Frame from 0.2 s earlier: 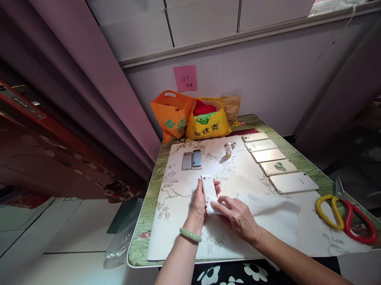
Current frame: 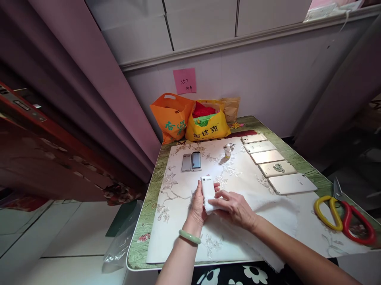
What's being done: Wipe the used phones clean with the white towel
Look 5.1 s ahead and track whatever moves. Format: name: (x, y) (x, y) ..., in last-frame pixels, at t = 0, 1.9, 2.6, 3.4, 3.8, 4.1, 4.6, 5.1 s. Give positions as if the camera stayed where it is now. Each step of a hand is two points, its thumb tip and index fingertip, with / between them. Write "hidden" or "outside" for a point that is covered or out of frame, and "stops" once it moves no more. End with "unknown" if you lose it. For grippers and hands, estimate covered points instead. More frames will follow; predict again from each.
white keypad phone: (208, 193) hidden hidden (211, 191) (207, 187) (215, 189) (213, 186) (210, 189)
white towel: (268, 223) (266, 218) (271, 214) (263, 220) (252, 218) (252, 219) (256, 218) (257, 219)
right hand: (215, 208)/(208, 202) (225, 176)/(222, 169) (219, 200)/(213, 193) (223, 185)/(219, 176) (229, 174)/(224, 173) (226, 176)/(226, 172) (225, 179)/(222, 171) (223, 189)/(216, 180)

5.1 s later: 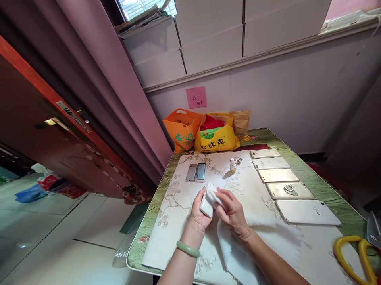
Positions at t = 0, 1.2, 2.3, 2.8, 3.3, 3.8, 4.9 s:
white towel: (250, 245) (256, 245) (256, 250) (251, 250) (256, 252) (256, 251) (253, 247)
right hand: (219, 205)/(213, 195) (219, 214)/(208, 204) (221, 212)/(212, 200) (226, 198)/(221, 190) (217, 213)/(209, 204) (218, 209)/(210, 200) (225, 203)/(218, 192)

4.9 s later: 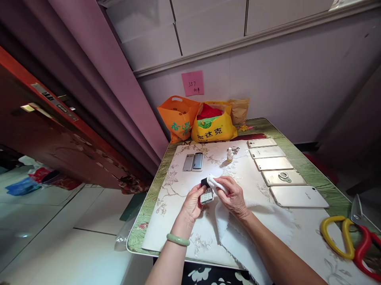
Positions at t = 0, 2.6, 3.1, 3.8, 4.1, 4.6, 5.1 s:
white towel: (247, 230) (238, 237) (239, 240) (240, 243) (232, 226) (234, 231) (239, 240)
left hand: (206, 186)/(204, 185) (202, 180)/(207, 180) stops
right hand: (221, 190)/(214, 180) (210, 197)/(201, 187) (209, 206)/(200, 196) (209, 203)/(201, 194) (212, 175)/(208, 169) (216, 189)/(205, 183) (214, 195)/(205, 189)

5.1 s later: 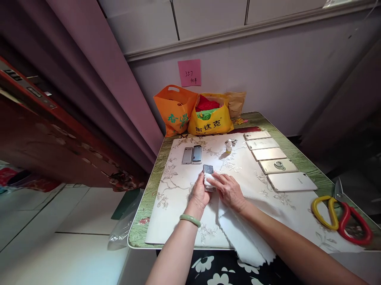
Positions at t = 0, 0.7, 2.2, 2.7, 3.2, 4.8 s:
white towel: (244, 224) (248, 232) (246, 226) (244, 226) (237, 212) (251, 232)
right hand: (216, 185)/(207, 180) (218, 194)/(207, 186) (217, 185)/(206, 179) (219, 185)/(209, 178) (217, 169)/(209, 162) (217, 193)/(219, 179)

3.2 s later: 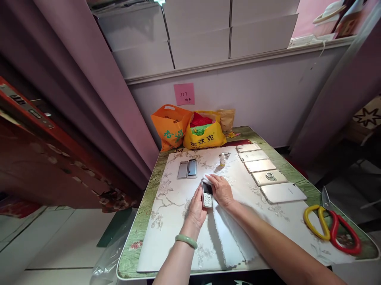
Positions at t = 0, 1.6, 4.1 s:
white towel: (235, 230) (250, 251) (251, 231)
right hand: (213, 184)/(205, 177) (214, 209)/(215, 194) (216, 203)/(206, 194)

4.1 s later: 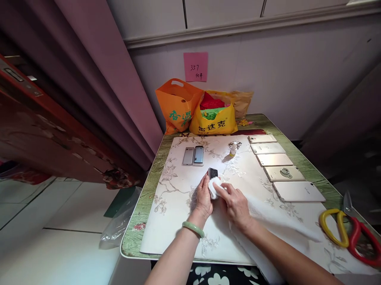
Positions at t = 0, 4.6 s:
white towel: (262, 228) (256, 217)

